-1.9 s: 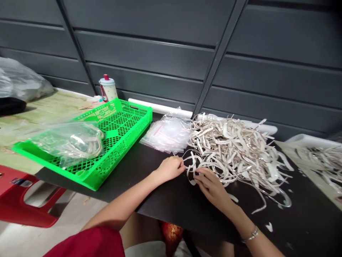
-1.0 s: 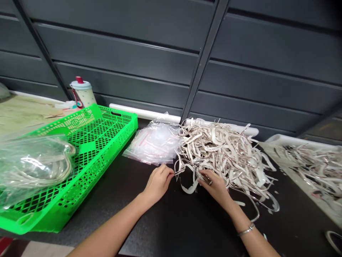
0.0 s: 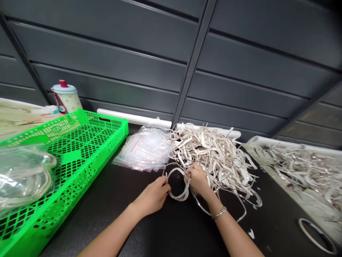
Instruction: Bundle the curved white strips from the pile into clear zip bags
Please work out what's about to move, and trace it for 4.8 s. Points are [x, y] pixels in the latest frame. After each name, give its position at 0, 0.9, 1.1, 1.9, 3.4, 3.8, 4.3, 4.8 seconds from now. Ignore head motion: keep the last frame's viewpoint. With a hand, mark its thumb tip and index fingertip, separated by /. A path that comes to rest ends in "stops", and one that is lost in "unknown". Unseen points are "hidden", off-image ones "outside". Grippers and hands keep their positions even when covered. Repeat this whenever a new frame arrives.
bundle of dark curved strips: hidden [168, 179] [162, 177] [164, 177] [164, 177] [165, 182] [170, 191] [165, 190]
left hand: [166, 192]/[171, 195] [169, 185]/[169, 173] [169, 180]/[171, 176] [168, 175]/[169, 176] [168, 169]/[171, 171] [168, 171]/[171, 174] [172, 175]/[177, 180] [171, 174]/[171, 181]
right hand: [185, 173]/[188, 176] [173, 175]/[169, 178] [174, 166]/[170, 165] [193, 151]/[191, 150] [192, 160]/[187, 161] [191, 158]/[190, 160] [177, 189]/[171, 192] [182, 153]/[178, 148]

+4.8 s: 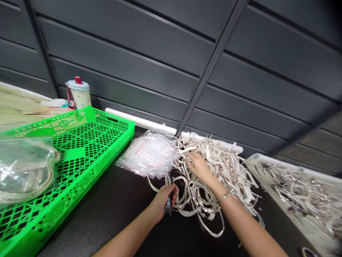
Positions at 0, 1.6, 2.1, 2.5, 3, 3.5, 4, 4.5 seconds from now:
bundle of dark curved strips: [169, 200] [174, 198] [172, 194] [172, 194] [171, 196] [169, 188] [169, 192] [168, 192]
left hand: [177, 183]/[176, 191] [183, 190]/[183, 198] [179, 189]/[180, 195] [179, 190]/[180, 194] [180, 186]/[180, 193] [171, 174]/[177, 186] [179, 183]/[182, 189] [179, 184]/[181, 190]
right hand: [188, 162]/[183, 157] [195, 152]/[190, 152] [185, 151]/[186, 148] [183, 150]/[184, 148] [181, 151]/[183, 150] [175, 177]/[179, 177] [192, 141]/[193, 144] [196, 144]/[198, 142]

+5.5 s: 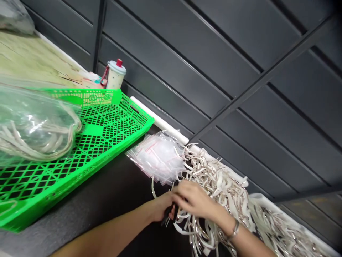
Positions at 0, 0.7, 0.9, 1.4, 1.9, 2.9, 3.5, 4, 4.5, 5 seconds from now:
bundle of dark curved strips: [173, 207] [174, 202] [175, 202] [175, 202] [175, 205] [174, 212] [185, 215] [198, 222] [187, 214] [189, 213]
left hand: [186, 199]/[181, 205] [187, 201]/[183, 206] [185, 203]/[182, 206] [187, 202]/[183, 207] [186, 201]/[182, 208] [186, 195]/[187, 204] [197, 220]/[194, 207] [174, 189]/[175, 188] [176, 171]/[177, 169] [163, 165]/[162, 163]
right hand: [176, 196]/[174, 192] [189, 163]/[189, 159] [189, 162]/[191, 159] [187, 163]/[189, 160] [187, 162]/[188, 160] [185, 215]/[182, 216] [175, 230]/[168, 232] [195, 232]/[187, 236] [187, 217]/[175, 216] [189, 219]/[178, 218]

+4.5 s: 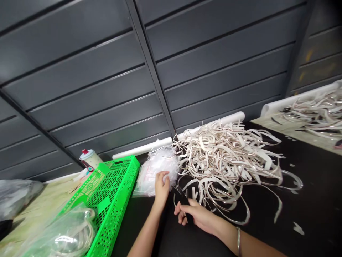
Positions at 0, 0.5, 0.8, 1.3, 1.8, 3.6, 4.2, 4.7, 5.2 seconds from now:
bundle of dark curved strips: [183, 202] [182, 200] [182, 200] [188, 199] [187, 205] [183, 215] [188, 220] [178, 224] [173, 228]
clear zip bag: hidden [161, 174] [161, 179] [171, 200] [169, 206] [163, 237] [193, 251] [178, 220] [169, 218]
left hand: [167, 177]/[169, 173] [161, 179]/[161, 178] [162, 185]/[163, 185] [173, 191]/[168, 199] [175, 194]/[180, 209] [173, 215]/[185, 203] [175, 224]/[191, 206] [160, 221]/[171, 218] [143, 219]/[143, 221]
right hand: [178, 206]/[178, 211] [179, 206]/[179, 211] [179, 206]/[179, 210] [181, 203]/[181, 203] [178, 212]/[179, 203] [170, 230]/[166, 222] [192, 245]/[198, 238] [192, 251]/[199, 242] [185, 210]/[184, 212]

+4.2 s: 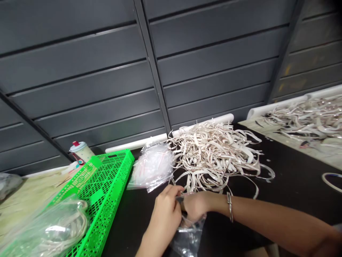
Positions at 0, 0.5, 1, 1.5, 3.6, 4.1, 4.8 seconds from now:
bundle of dark curved strips: [181, 207] [173, 207] [170, 209] [157, 239] hidden [79, 240] [79, 240]
clear zip bag: [186, 230] [174, 203] [167, 200] [161, 245] hidden [61, 236] [61, 236]
left hand: [171, 206]/[186, 192] [158, 204]/[168, 202] [143, 202]/[143, 204] [135, 256]/[137, 253] unknown
right hand: [184, 226]/[191, 219] [188, 223]/[193, 217] [183, 191]/[181, 193] [179, 253]/[171, 249] unknown

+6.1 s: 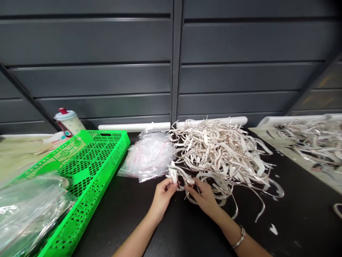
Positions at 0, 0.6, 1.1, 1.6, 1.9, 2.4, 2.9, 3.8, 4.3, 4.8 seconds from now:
bundle of curved white strips: [174, 176] [172, 181] [177, 181] [169, 182] [175, 185] [161, 180] [159, 179] [172, 178] [170, 175] [163, 171]
left hand: [179, 183]/[181, 186] [175, 182]/[177, 181] [180, 188]/[183, 186] [171, 180]/[170, 176] [176, 184]/[176, 180] [156, 171]/[157, 173] [154, 171]/[157, 169] [172, 183]/[173, 180] [168, 180]/[175, 178] [167, 178]/[169, 176]
right hand: [187, 186]/[186, 187] [194, 176]/[203, 162] [185, 192]/[183, 188] [196, 181]/[198, 180] [188, 192]/[190, 189] [189, 185]/[190, 186] [186, 189]/[184, 193] [196, 186]/[195, 187] [188, 185]/[186, 184] [186, 186]/[184, 181]

